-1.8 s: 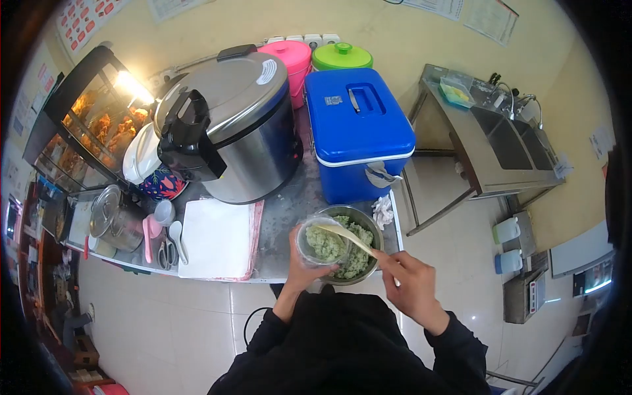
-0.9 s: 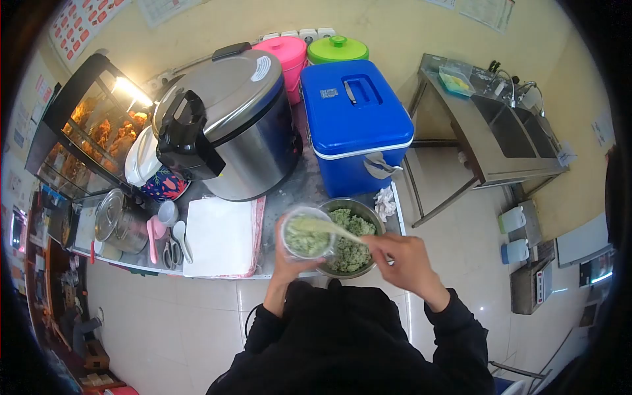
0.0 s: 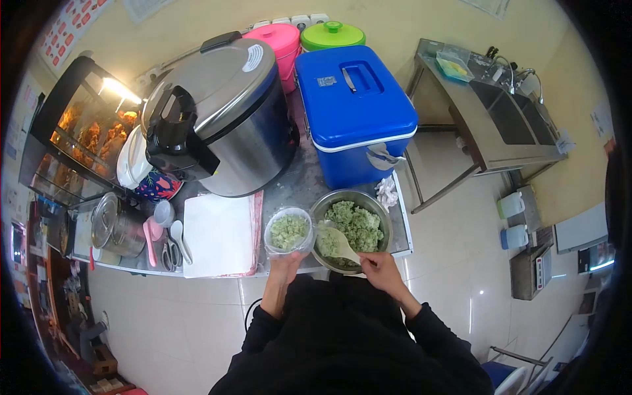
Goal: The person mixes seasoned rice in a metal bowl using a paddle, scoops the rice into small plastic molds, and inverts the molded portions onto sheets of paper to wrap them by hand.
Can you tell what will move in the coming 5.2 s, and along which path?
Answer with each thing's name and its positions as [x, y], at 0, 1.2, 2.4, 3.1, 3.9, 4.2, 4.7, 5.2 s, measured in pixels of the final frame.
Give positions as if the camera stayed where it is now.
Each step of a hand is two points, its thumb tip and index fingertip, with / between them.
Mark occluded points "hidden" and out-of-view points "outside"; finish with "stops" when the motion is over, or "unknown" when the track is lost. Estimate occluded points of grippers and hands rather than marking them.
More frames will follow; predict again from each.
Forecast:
clear plastic rice mold: [289, 233] [327, 240] [328, 242] [325, 238] [300, 248] [280, 250] [197, 225] [195, 236]
cream plastic rice paddle: [341, 247] [342, 263] [345, 266] [356, 250] [352, 244] [326, 243] [241, 257] [241, 257]
left hand: [297, 252]/[290, 229] [341, 267]/[317, 213] [349, 258]/[311, 219] [340, 247]/[302, 228] [324, 261]/[276, 231] [303, 271]/[263, 236] [207, 259]/[196, 243] [204, 267]/[193, 253]
right hand: [363, 260]/[358, 255] [392, 264]/[369, 254] [379, 255]/[379, 254] [373, 259]/[374, 259] [373, 265]/[372, 252] [350, 261]/[351, 244] [206, 213]/[209, 207] [209, 251]/[203, 222]

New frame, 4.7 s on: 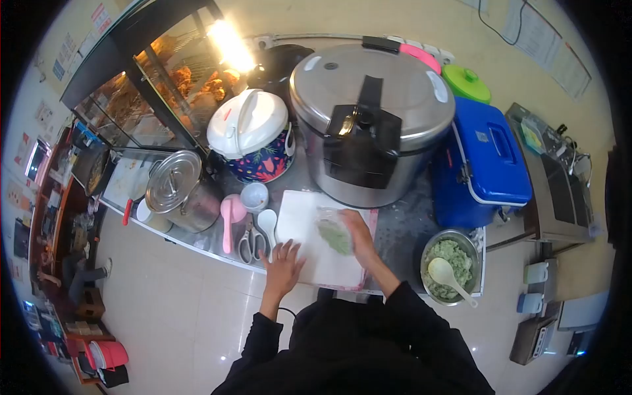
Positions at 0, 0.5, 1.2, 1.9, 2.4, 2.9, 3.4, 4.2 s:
clear plastic rice mold: [336, 231] [316, 240] [323, 233] [449, 261] [439, 267] stops
white wrapping paper sheet: [318, 240] [318, 240] [318, 240] [318, 240] [324, 246] [322, 258] stops
left hand: [308, 263]/[298, 243] [305, 272]/[293, 253] [303, 290]/[304, 270] [296, 278]/[298, 275] [284, 260]/[282, 246] [283, 275]/[286, 270] [284, 243]/[284, 257] [303, 254]/[304, 247]
right hand: [344, 220]/[339, 213] [312, 255]/[316, 224] [315, 240]/[321, 217] [435, 274]/[459, 249] [316, 284]/[304, 267] [355, 285]/[354, 278] [326, 279]/[318, 268] [336, 238]/[329, 232]

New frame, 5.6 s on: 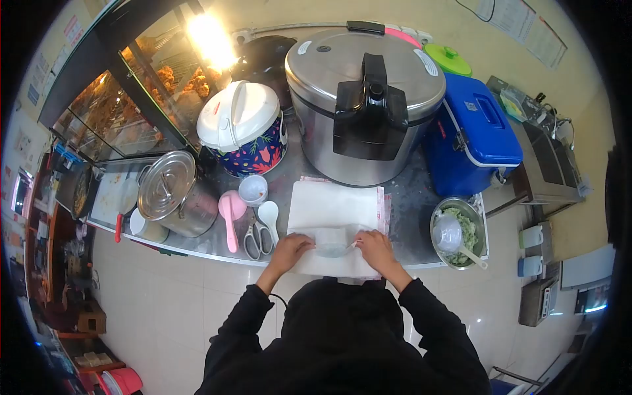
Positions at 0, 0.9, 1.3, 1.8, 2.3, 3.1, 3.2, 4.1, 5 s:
clear plastic rice mold: [447, 233] [447, 233] [447, 233] [447, 233] [447, 233] [447, 237] [451, 235] [423, 217] [436, 227]
cream plastic rice paddle: [468, 254] [468, 254] [468, 254] [468, 254] [468, 254] [465, 246] [461, 247] [452, 241] [454, 258]
white wrapping paper sheet: [332, 242] [338, 251] [348, 232] [454, 212] [485, 96] [463, 80] stops
left hand: [313, 251]/[312, 241] [340, 260]/[340, 226] [353, 247]/[354, 213] [458, 222]/[453, 183] [491, 126]/[474, 96] [444, 253]/[457, 221] [445, 250]/[459, 219] [428, 227]/[415, 210] [439, 232]/[438, 222]
right hand: [360, 246]/[356, 233] [349, 252]/[349, 243] [359, 246]/[362, 226] [433, 230]/[463, 197] [485, 96]/[487, 83] [473, 259]/[480, 249] [469, 259]/[474, 250] [468, 259]/[461, 248] [462, 272]/[458, 264]

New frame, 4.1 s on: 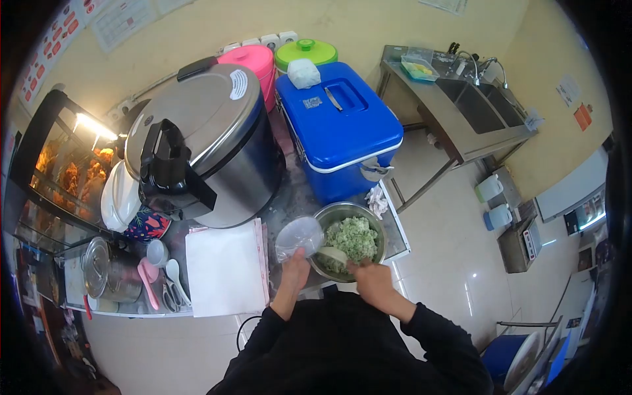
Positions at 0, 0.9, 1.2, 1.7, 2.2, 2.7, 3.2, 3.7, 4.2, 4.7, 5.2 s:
clear plastic rice mold: [299, 240] [303, 252] [298, 256] [340, 243] [340, 252] [300, 262] [313, 270] [300, 267] [352, 246] [349, 251] [344, 251]
cream plastic rice paddle: [338, 257] [349, 273] [354, 269] [356, 244] [363, 253] [380, 249] [352, 271] [363, 265] [366, 245] [383, 236] [355, 253]
left hand: [301, 251]/[292, 234] [295, 262]/[313, 243] [295, 272]/[297, 248] [354, 270]/[327, 223] [355, 282]/[327, 229] [318, 280]/[288, 249] [325, 288]/[315, 267] [317, 291]/[289, 255] [367, 262]/[335, 227] [357, 278]/[340, 224] [351, 281]/[336, 224]
right hand: [361, 273]/[350, 262] [359, 287]/[353, 280] [367, 281]/[360, 276] [383, 277]/[376, 262] [406, 272]/[394, 262] [409, 261]/[405, 258] [369, 286]/[364, 283] [382, 273]/[375, 271] [385, 282]/[380, 264] [423, 259]/[409, 250] [406, 266]/[386, 258]

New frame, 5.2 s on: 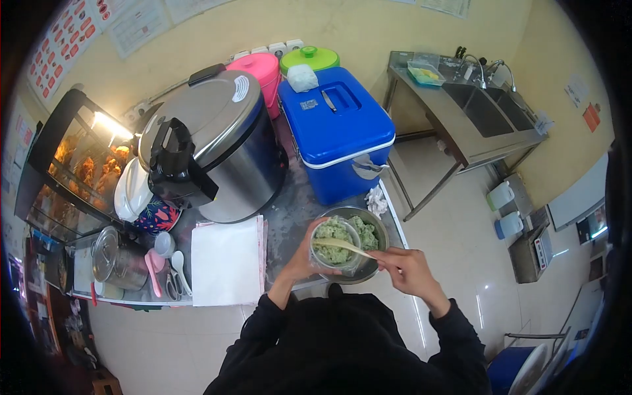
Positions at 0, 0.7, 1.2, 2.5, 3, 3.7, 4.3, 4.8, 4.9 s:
clear plastic rice mold: [334, 244] [327, 240] [326, 246] [327, 238] [306, 248] [292, 249] [294, 249] [239, 268] [212, 263]
cream plastic rice paddle: [343, 245] [348, 239] [344, 246] [342, 244] [358, 233] [365, 238] [342, 258] [330, 256] [330, 256]
left hand: [339, 274]/[328, 218] [335, 272]/[322, 216] [335, 273]/[324, 216] [342, 262]/[312, 217] [326, 265]/[287, 230] [310, 269]/[283, 239] [314, 270]/[287, 241] [280, 289]/[224, 253] [250, 296]/[207, 263]
right hand: [394, 261]/[372, 250] [389, 260]/[378, 250] [381, 249]/[374, 251] [380, 249]/[373, 247] [387, 254]/[384, 250] [386, 264]/[382, 253] [362, 287]/[356, 272] [270, 243]/[248, 253] [240, 237]/[228, 241]

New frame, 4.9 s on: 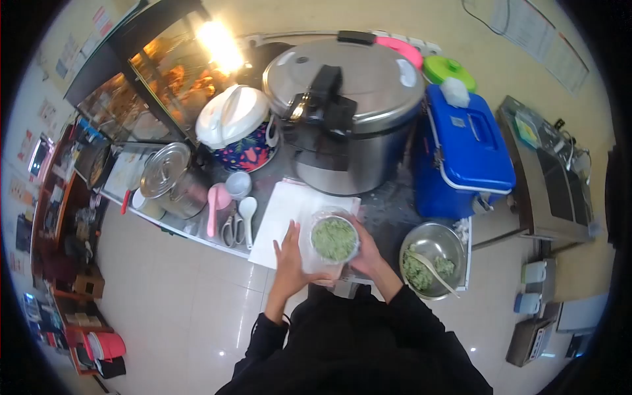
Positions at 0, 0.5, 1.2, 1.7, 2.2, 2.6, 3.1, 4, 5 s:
clear plastic rice mold: [334, 239] [282, 223] [359, 213] [395, 244] stops
white wrapping paper sheet: [294, 227] [294, 227] [294, 227] [303, 229] [301, 244] [305, 247] [301, 242] [305, 238] [308, 251]
left hand: [331, 278]/[300, 229] [293, 280]/[291, 258] [276, 273]/[282, 266] [275, 261]/[278, 257] [262, 254]/[269, 242] [264, 237]/[264, 246] [276, 210]/[277, 209] [278, 209]/[276, 199] [286, 258]/[296, 243]
right hand: [352, 217]/[334, 216] [293, 245]/[286, 212] [366, 231]/[387, 199] [348, 245]/[376, 221] [298, 282]/[289, 269] [340, 247]/[340, 245] [297, 255]/[289, 243] [309, 217]/[306, 204] [338, 244]/[337, 230]

